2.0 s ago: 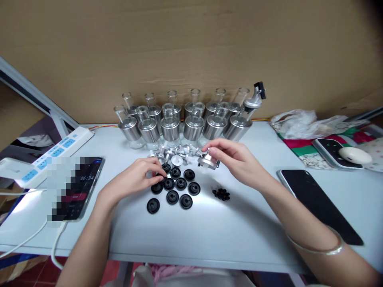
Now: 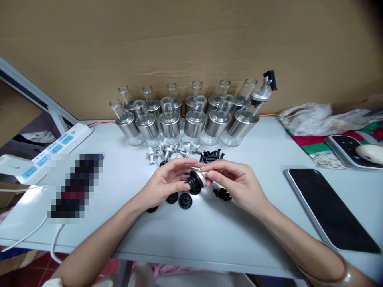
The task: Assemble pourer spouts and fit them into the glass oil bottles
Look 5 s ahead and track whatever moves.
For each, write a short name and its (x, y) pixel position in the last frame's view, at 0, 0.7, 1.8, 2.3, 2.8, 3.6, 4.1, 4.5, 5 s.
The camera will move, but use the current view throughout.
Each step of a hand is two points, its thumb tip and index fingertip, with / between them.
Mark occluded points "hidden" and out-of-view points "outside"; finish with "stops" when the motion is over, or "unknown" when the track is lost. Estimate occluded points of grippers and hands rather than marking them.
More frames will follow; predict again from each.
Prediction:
silver pourer spout: (199, 175) (193, 167) (191, 175) (189, 179) (188, 180) (193, 186) (191, 172) (190, 167) (188, 177)
black ribbed stopper: (193, 183) (193, 174) (193, 186) (192, 187) (191, 187) (194, 194) (193, 182) (187, 177) (183, 185)
left hand: (191, 188)/(194, 164) (194, 181)/(194, 166) (188, 191)/(186, 189) (187, 193)/(183, 192) (186, 195)/(180, 195) (187, 199)/(177, 200) (195, 186)/(191, 174) (188, 178)/(196, 169) (183, 181)/(193, 177)
right hand: (205, 173)/(202, 173) (197, 182)/(194, 168) (200, 191)/(195, 177) (201, 191)/(193, 181) (200, 194)/(190, 182) (201, 199)/(197, 191) (198, 184)/(201, 172) (201, 179)/(195, 173) (217, 165)/(218, 167)

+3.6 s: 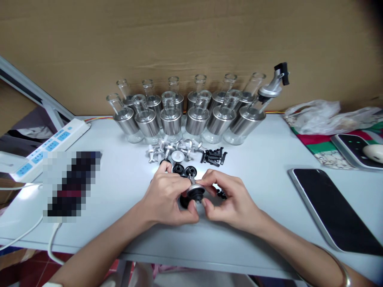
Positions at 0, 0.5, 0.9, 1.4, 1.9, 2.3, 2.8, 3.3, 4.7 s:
silver pourer spout: (195, 187) (194, 172) (193, 166) (190, 177) (194, 181) (194, 178) (196, 179) (195, 177) (200, 189)
black ribbed stopper: (197, 195) (195, 182) (190, 177) (185, 185) (189, 187) (189, 185) (191, 187) (190, 186) (190, 197)
black plastic lever: hidden hidden hidden hidden (211, 164) (205, 162) (205, 162) (201, 164) (207, 179)
left hand: (189, 200)/(178, 201) (198, 186)/(194, 174) (190, 178)/(199, 168) (185, 181)/(196, 177) (188, 183)/(202, 176) (189, 184)/(196, 180) (191, 185)/(198, 181) (190, 183)/(196, 181) (197, 197)/(199, 197)
right hand: (204, 199)/(200, 192) (201, 185)/(205, 171) (204, 179)/(197, 173) (220, 164)/(221, 165) (223, 166)/(220, 168) (212, 171)/(213, 171) (211, 167)/(215, 169) (204, 174)/(210, 176) (210, 184)/(195, 183)

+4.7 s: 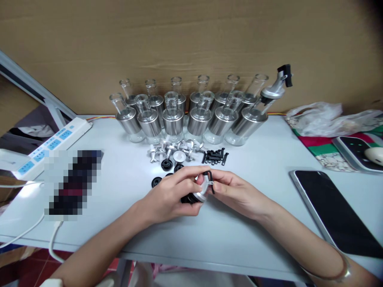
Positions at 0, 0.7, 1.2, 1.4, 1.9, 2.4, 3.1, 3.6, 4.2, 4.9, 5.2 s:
silver pourer spout: (202, 190) (201, 191) (200, 197) (200, 197) (200, 198) (208, 191) (216, 170) (222, 172) hidden (245, 90) (318, 62)
black ribbed stopper: (192, 197) (191, 198) (190, 205) (190, 205) (188, 201) (199, 190) (213, 175) (218, 180) outside (319, 69) (302, 86)
black plastic lever: (210, 179) (209, 180) (207, 180) (208, 181) (207, 189) (215, 183) (223, 170) (229, 160) hidden (248, 77) (352, 16)
glass oil bottle with steel sleeve: (223, 121) (223, 121) (223, 121) (223, 121) (223, 121) (223, 121) (223, 121) (223, 121) (223, 121) (223, 121) (244, 121)
left hand: (199, 197)/(201, 197) (203, 196)/(197, 195) (206, 205)/(203, 190) (206, 206)/(208, 186) (199, 198)/(205, 179) (208, 203)/(210, 173) (202, 191)/(205, 172) (197, 187)/(203, 171) (203, 135)/(211, 108) (201, 111)/(209, 96) (225, 128)/(220, 85)
right hand: (213, 185)/(198, 184) (207, 185)/(194, 184) (204, 193)/(193, 194) (204, 194)/(193, 195) (207, 189)/(192, 195) (213, 174)/(215, 195) (228, 153)/(225, 169) (216, 172)/(214, 173) unknown

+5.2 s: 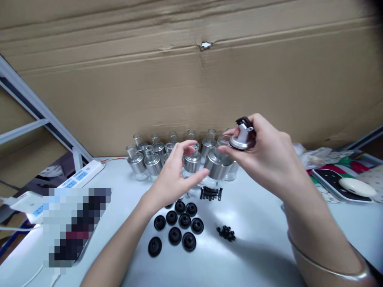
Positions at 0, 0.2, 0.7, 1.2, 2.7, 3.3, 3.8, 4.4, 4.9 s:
silver pourer spout: (241, 138) (238, 143) (227, 134) (213, 133) (222, 144) (218, 142) (236, 135) (238, 134) (217, 133)
black ribbed stopper: (239, 148) (233, 155) (223, 145) (212, 143) (216, 154) (212, 154) (232, 144) (235, 141) hidden
black plastic lever: (245, 123) (245, 126) (233, 121) (215, 118) (232, 130) (222, 131) (243, 124) (245, 123) (220, 126)
glass oil bottle with steel sleeve: (218, 166) (208, 181) (209, 193) (206, 184) (205, 187) (204, 188) (215, 181) (218, 177) (215, 165)
left hand: (205, 171)/(197, 145) (230, 197)/(215, 168) (231, 206)/(219, 188) (229, 190)/(213, 167) (228, 187)/(203, 167) (226, 187)/(204, 170) (219, 174)/(209, 162) (227, 186)/(221, 177) (198, 163)/(195, 153)
right hand: (221, 148)/(237, 138) (210, 153)/(231, 142) (214, 145)/(225, 133) (215, 126)/(205, 135) (225, 143)/(220, 143) (208, 140)/(206, 149) (229, 128)/(228, 139) (229, 128)/(230, 137) (210, 135)/(212, 136)

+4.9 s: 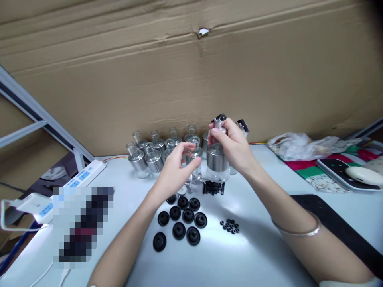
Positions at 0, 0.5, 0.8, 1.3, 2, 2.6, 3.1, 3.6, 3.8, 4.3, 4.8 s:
silver pourer spout: (218, 126) (216, 137) (217, 135) stops
black plastic lever: (221, 118) (221, 131) stops
glass oil bottle with steel sleeve: (217, 159) (212, 157) (212, 158) (209, 160) stops
silver pourer spout: hidden hidden hidden hidden (183, 184) (198, 202) (199, 203) (195, 206) stops
left hand: (199, 158)/(196, 148) (192, 154)/(192, 150) (183, 142)/(185, 154) (184, 168)/(176, 185) (171, 194)/(176, 186) (196, 211)/(196, 202) (188, 205)/(194, 204) (188, 208)/(187, 212) stops
right hand: (211, 128)/(213, 129) (214, 137)/(213, 138) (215, 137)/(216, 129) (194, 147)/(191, 152) (185, 184)/(189, 185) (199, 203)/(200, 199) (202, 210)/(201, 207) (206, 208)/(200, 208) (217, 205)/(216, 207) (216, 210)/(217, 214) (217, 205)/(216, 211)

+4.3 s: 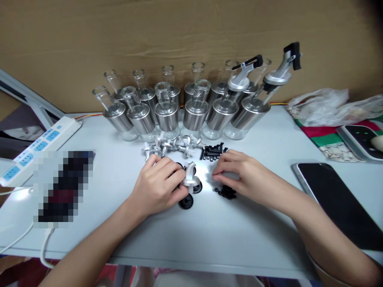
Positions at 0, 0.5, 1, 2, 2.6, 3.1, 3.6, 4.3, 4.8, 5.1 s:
silver pourer spout: (190, 177) (190, 177) (190, 177) (200, 191) (200, 190) (199, 187) (198, 183) (195, 182) (209, 164) (210, 163)
small black spout cap: hidden hidden (223, 173) (209, 178) (209, 176) (207, 174) (208, 172) (208, 174) hidden hidden
left hand: (182, 176)/(181, 182) (182, 176)/(180, 181) (183, 176)/(180, 182) (193, 191)/(190, 192) (191, 189)/(189, 190) (190, 186)/(186, 189) (189, 182)/(185, 187) (187, 177)/(185, 182) (190, 177)/(192, 165) (186, 173)/(187, 175)
right hand: (214, 177)/(213, 181) (216, 172)/(212, 178) (225, 177)/(224, 178) (206, 183)/(216, 185) (210, 179)/(213, 183) (215, 177)/(208, 185) (212, 175)/(210, 177) (209, 176)/(205, 177) (220, 162)/(220, 156) (220, 162)/(220, 156)

